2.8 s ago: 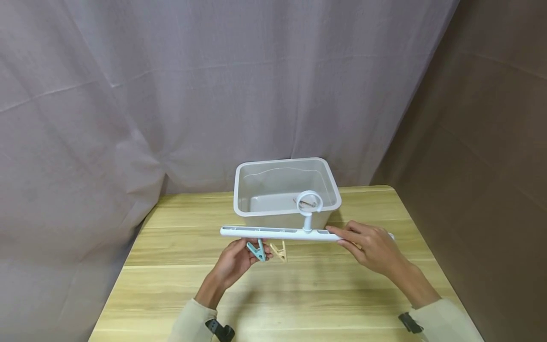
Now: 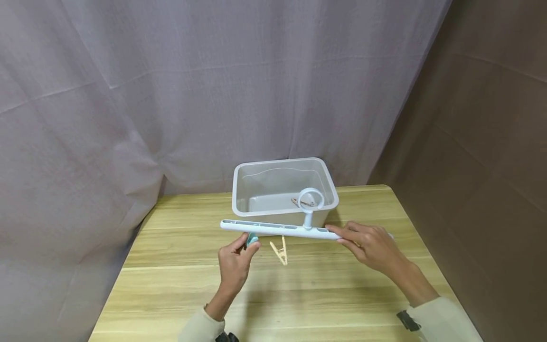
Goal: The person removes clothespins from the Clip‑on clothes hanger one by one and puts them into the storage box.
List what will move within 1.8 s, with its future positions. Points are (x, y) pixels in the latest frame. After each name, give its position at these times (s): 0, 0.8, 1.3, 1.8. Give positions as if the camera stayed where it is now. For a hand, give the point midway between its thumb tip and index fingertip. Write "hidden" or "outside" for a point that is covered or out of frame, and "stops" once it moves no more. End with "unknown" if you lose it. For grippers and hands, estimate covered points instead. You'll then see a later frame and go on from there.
blue clothespin: (252, 240) (254, 239) (249, 241) (240, 232)
left hand: (266, 235) (267, 240) (263, 241) (257, 228)

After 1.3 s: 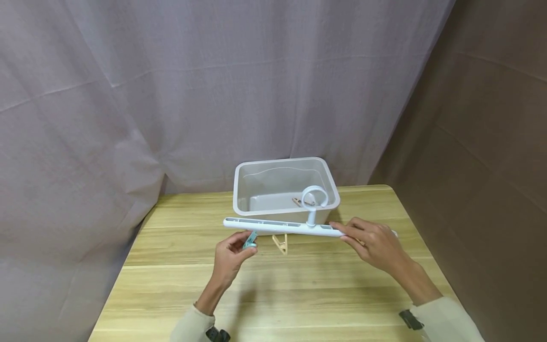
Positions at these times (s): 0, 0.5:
blue clothespin: (250, 240) (241, 231)
left hand: (264, 240) (258, 227)

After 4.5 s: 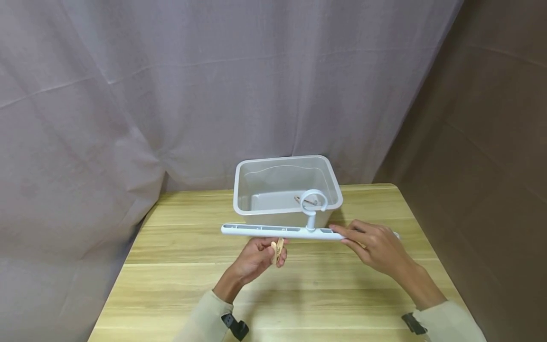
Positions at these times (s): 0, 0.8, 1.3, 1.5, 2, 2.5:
yellow clothespin: (278, 251) (280, 242) (278, 243) (276, 243) (265, 241) (255, 211)
left hand: (292, 245) (294, 242) (293, 243) (290, 243) (278, 241) (268, 213)

